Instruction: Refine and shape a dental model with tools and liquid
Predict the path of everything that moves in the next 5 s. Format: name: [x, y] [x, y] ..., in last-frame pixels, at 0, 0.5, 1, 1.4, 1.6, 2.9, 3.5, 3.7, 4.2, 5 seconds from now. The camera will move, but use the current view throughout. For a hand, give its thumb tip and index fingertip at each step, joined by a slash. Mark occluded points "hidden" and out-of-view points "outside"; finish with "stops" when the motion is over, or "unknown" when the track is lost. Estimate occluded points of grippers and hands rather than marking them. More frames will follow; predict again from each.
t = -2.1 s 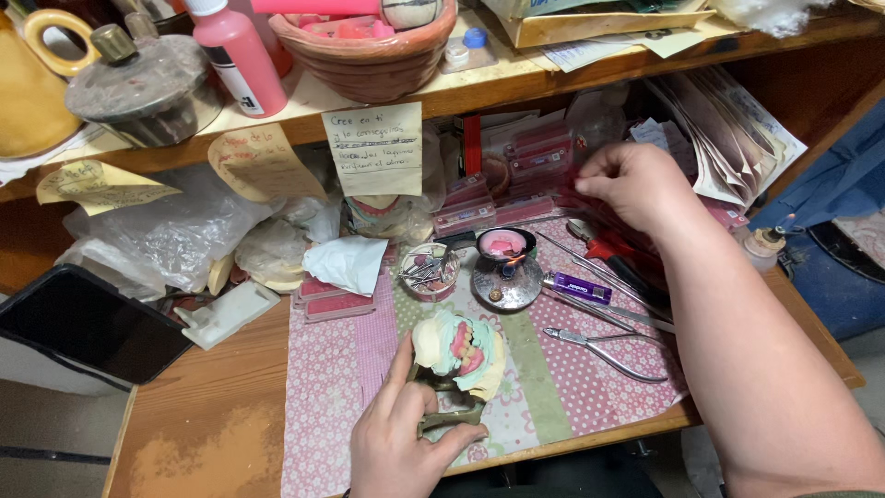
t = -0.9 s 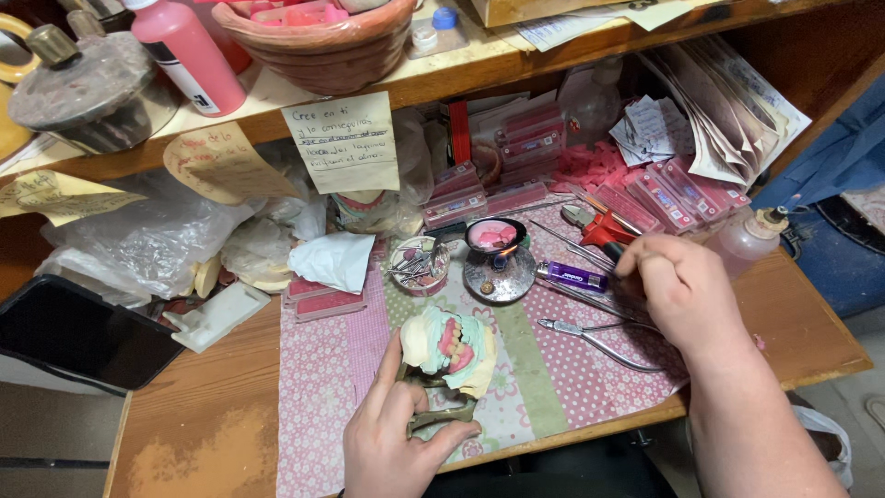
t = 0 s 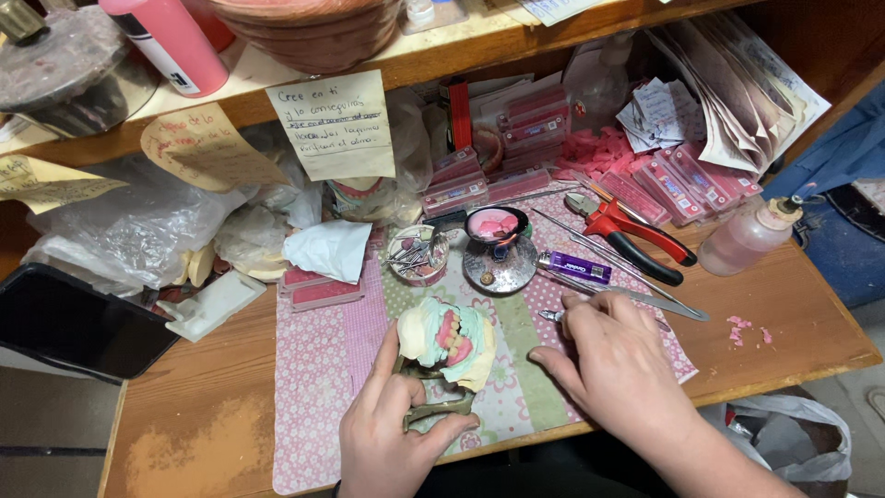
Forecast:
thin metal wax spatula: [578, 285] [578, 285] [578, 285] [578, 285] [585, 292] [556, 258] [559, 257] [566, 259] [550, 249] [447, 363]
right hand: [534, 358]/[572, 325] [537, 382]/[535, 357] [574, 324]/[576, 313] [593, 302]/[601, 302] [598, 304]/[605, 297] [591, 245]/[566, 245] [591, 248]/[566, 247] [606, 247]/[582, 249] [593, 241]/[573, 241] [582, 342]/[560, 343]

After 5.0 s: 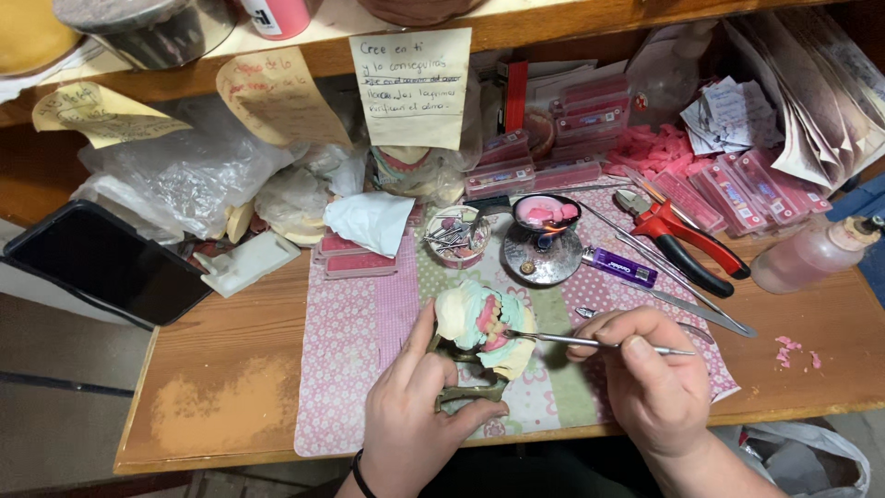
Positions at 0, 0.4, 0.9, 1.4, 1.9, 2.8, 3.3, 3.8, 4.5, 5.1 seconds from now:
thin metal wax spatula: [600, 343] [599, 352] [600, 351] [611, 322] [628, 245] [599, 352] [585, 388] [592, 399] [605, 388] [630, 241]
right hand: [630, 344]/[605, 342] [624, 362]/[602, 356] [625, 364]/[602, 355] [638, 332]/[621, 325] [655, 239]/[627, 233] [624, 364]/[597, 351] [599, 414]/[574, 391] [610, 427]/[583, 403] [620, 415]/[591, 392] [656, 231]/[630, 232]

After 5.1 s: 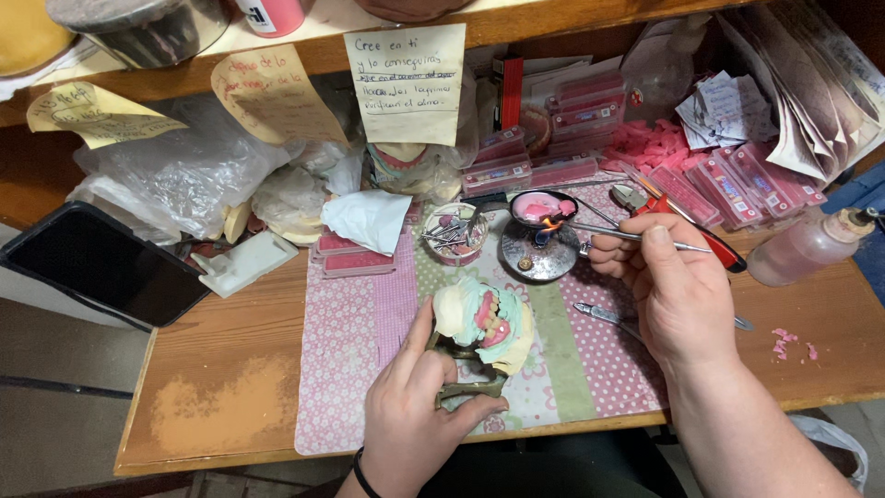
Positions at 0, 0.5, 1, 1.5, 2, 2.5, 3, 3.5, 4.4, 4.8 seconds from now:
thin metal wax spatula: [628, 237] [594, 337] [584, 342] [600, 330] [606, 325] [590, 352] [586, 385] [651, 239] [601, 354] [603, 357]
right hand: [653, 226]/[628, 228] [624, 329]/[599, 334] [613, 336]/[589, 338] [629, 324]/[605, 324] [632, 319]/[610, 319] [614, 353]/[591, 350] [602, 398]/[580, 390] [682, 229]/[650, 226] [627, 354]/[599, 351] [630, 360]/[605, 355]

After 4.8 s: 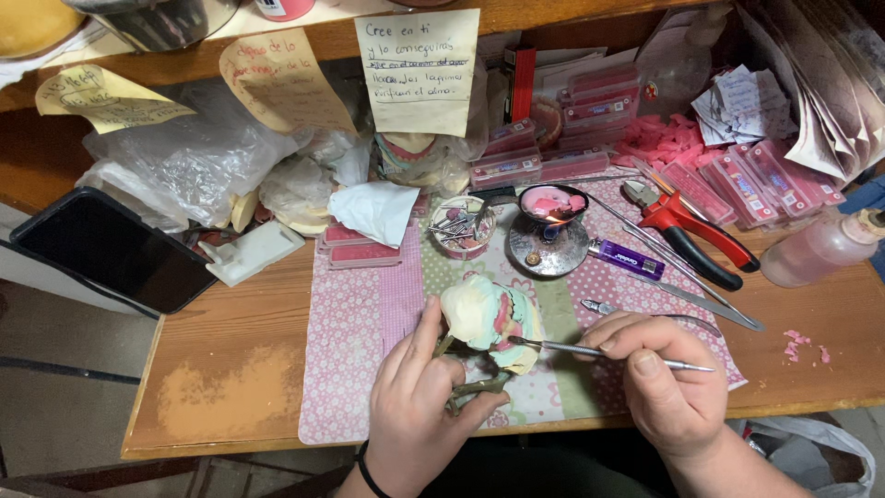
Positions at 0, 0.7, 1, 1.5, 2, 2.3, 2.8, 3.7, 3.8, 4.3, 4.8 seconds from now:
dental model on a metal hinged articulator: [485, 336] [485, 335] [485, 336] [484, 336] [485, 337] [485, 337] [485, 337] [485, 336] [483, 337] [493, 358] [489, 362]
thin metal wax spatula: [610, 354] [595, 389] [595, 387] [599, 395] [600, 392] [602, 389] [598, 390] [661, 245] [659, 249] [577, 315] [570, 312]
left hand: [505, 389]/[455, 377] [506, 389]/[452, 380] [506, 389]/[454, 377] [506, 390]/[452, 379] [505, 392]/[451, 380] [504, 391]/[452, 379] [505, 391]/[452, 382] [504, 388]/[449, 383] [504, 388]/[450, 383] [509, 413]/[447, 398] [429, 376]/[407, 358]
right hand: [637, 358]/[612, 352] [614, 416]/[587, 393] [616, 417]/[588, 391] [619, 421]/[591, 400] [618, 424]/[583, 390] [623, 418]/[589, 387] [622, 414]/[585, 391] [677, 240]/[653, 233] [676, 244]/[651, 239] [525, 417]/[569, 343] [509, 419]/[563, 353]

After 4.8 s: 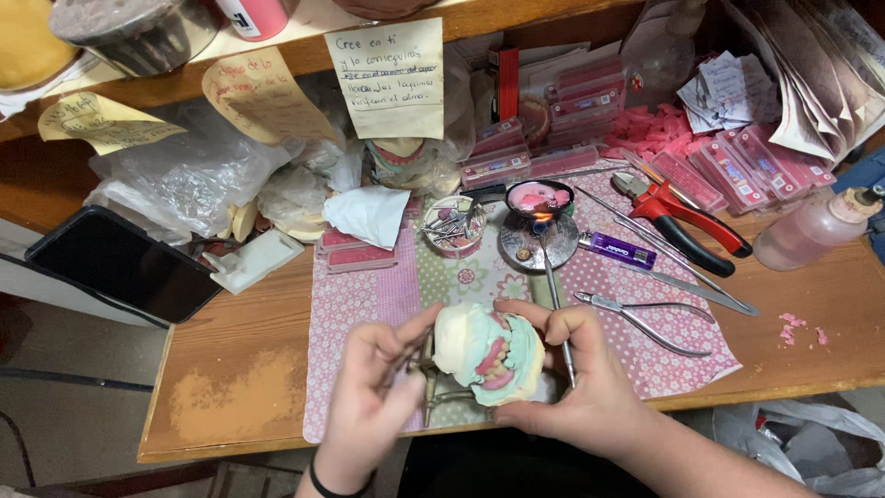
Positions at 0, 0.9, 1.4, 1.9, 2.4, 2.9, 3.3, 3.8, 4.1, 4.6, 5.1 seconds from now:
dental model on a metal hinged articulator: [480, 360] [449, 341] [436, 355] [412, 350] [432, 358] [440, 350] [441, 349] [438, 350] [432, 353] [435, 349] [438, 347]
thin metal wax spatula: [557, 307] [569, 297] [584, 304] [671, 229] [623, 224] [625, 259] [562, 296] [576, 288] [632, 230] [635, 240] [561, 295]
left hand: [422, 375]/[399, 359] [416, 330]/[397, 288] [425, 352]/[469, 307] [425, 363]/[403, 297] [443, 368]/[412, 306] [449, 357]/[412, 301] [451, 358]/[414, 303] [449, 359]/[413, 304] [451, 364]/[409, 307] [450, 354]/[411, 303] [451, 355]/[415, 303]
right hand: [501, 415]/[552, 347] [506, 410]/[563, 344] [512, 426]/[571, 348] [674, 224]/[657, 189] [640, 216]/[613, 211] [638, 257]/[611, 248] [579, 297]/[554, 293] [588, 295]/[565, 283] [649, 221]/[623, 217] [655, 234]/[627, 227] [579, 298]/[554, 293]

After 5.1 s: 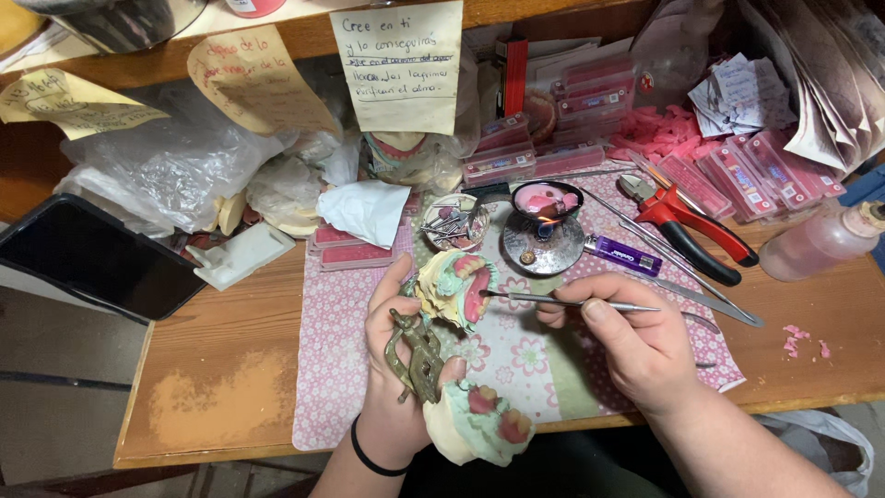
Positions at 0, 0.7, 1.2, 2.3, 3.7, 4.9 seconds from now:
thin metal wax spatula: [570, 302] [633, 253] [643, 235] [560, 310] [567, 327] [591, 284]
right hand: [589, 305]/[562, 299] [658, 251]/[624, 240] [667, 227]/[632, 219] [575, 319]/[552, 308] [586, 338]/[555, 327] [620, 285]/[590, 277]

